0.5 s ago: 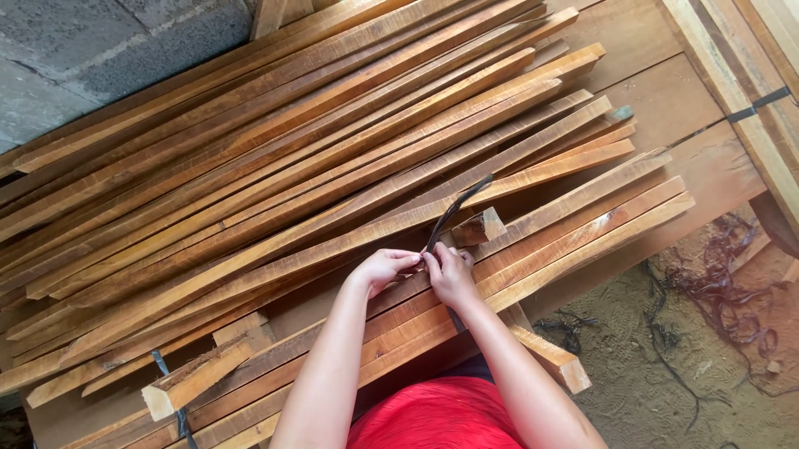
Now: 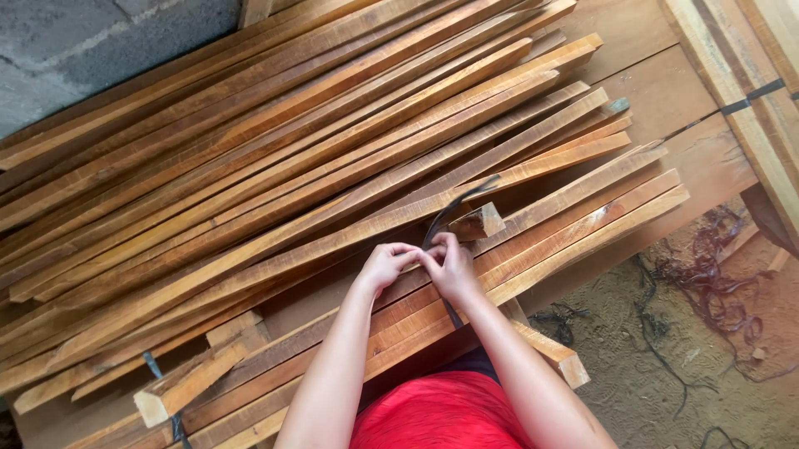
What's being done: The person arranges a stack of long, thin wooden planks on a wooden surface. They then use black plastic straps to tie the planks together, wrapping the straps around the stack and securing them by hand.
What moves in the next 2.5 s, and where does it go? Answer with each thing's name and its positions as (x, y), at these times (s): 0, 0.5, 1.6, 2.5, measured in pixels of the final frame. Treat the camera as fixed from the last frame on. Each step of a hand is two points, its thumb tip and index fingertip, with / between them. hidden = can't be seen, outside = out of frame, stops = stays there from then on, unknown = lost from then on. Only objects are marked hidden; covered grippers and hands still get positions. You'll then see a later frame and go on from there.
black plastic strap: (428, 242) (433, 248) (426, 249) (426, 262)
left hand: (420, 256)/(422, 254) (424, 259)/(423, 258) (425, 254)/(429, 255) (415, 232)/(421, 248)
right hand: (425, 250)/(427, 248) (430, 262)/(429, 255) (429, 259)/(432, 254) (431, 280)/(437, 285)

